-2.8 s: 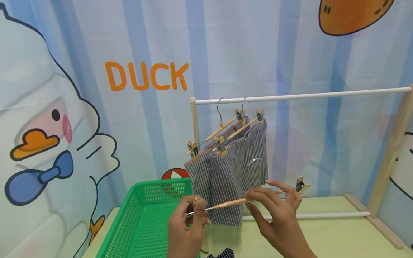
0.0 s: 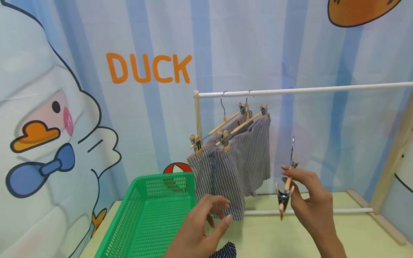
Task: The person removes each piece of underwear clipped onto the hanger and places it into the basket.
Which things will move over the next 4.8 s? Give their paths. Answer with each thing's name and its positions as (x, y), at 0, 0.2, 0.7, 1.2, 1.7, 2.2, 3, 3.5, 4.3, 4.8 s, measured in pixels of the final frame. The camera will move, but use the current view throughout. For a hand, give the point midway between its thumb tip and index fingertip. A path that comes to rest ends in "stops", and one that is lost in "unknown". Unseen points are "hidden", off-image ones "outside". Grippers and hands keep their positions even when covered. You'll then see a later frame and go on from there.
wooden clip hanger: (288, 184) (290, 182) (298, 173) (299, 156) (306, 140) (300, 133) (306, 114) (308, 114) (301, 117) (298, 123)
right hand: (280, 173) (282, 172) (285, 163) (284, 148) (286, 133) (282, 126) (288, 115) (290, 114) (284, 117) (284, 122)

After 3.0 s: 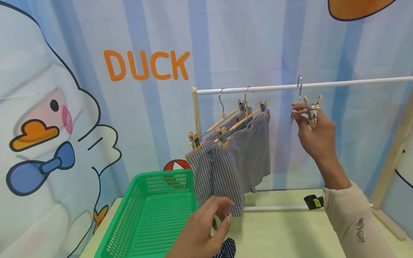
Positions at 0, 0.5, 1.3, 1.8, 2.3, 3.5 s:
wooden clip hanger: (306, 110) (308, 110) (301, 114) (298, 119) (297, 120) (293, 119)
right hand: (287, 112) (289, 110) (284, 113) (284, 119) (285, 119) (274, 161)

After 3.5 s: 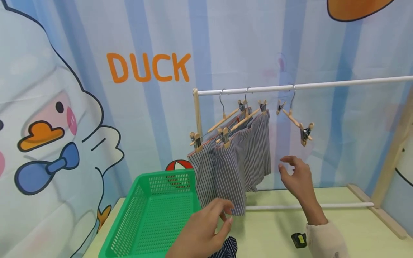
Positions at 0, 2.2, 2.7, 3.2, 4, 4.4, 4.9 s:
navy striped underwear: (228, 249) (228, 249) (235, 247) (248, 245) (239, 229) (233, 224) (222, 220)
left hand: (231, 208) (232, 257) unknown
right hand: (274, 160) (267, 183) stops

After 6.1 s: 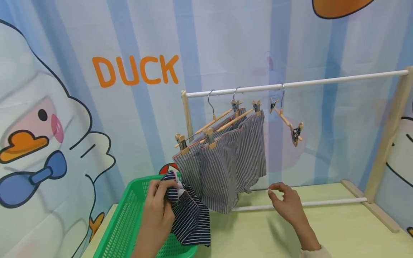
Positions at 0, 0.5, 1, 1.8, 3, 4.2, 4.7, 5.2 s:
navy striped underwear: (187, 213) (175, 208) (171, 216) (176, 226) (165, 220) (180, 246) stops
left hand: (173, 185) (160, 182) (172, 185) (180, 197) (194, 221) (195, 186) (194, 182) (199, 166)

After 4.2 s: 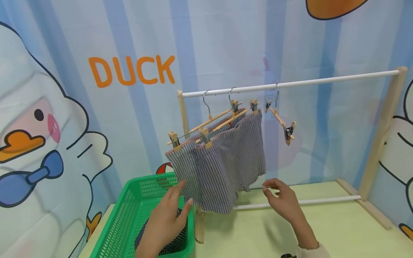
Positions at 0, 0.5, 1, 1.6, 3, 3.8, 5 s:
left hand: (191, 185) (191, 181) (196, 165) (203, 148) (217, 140) (215, 132) (212, 134)

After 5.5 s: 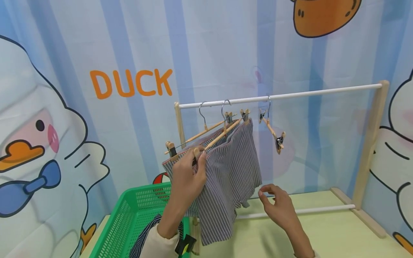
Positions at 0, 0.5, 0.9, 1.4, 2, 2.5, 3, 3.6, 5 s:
wooden clip hanger: (224, 133) (223, 145) (224, 158) (225, 170) (230, 178) (237, 185) (241, 191) (239, 195) (233, 198)
grey striped boxer shorts: (227, 178) (226, 190) (226, 201) (227, 211) (231, 218) (235, 223) (238, 228) (237, 231) (232, 233)
left hand: (205, 150) (204, 163) (203, 174) (201, 185) (203, 192) (205, 194) (204, 197) (202, 198) (202, 202)
right hand: (255, 186) (255, 184) (259, 181) (263, 179) (271, 174) (276, 169) (279, 169) (274, 174) (267, 176)

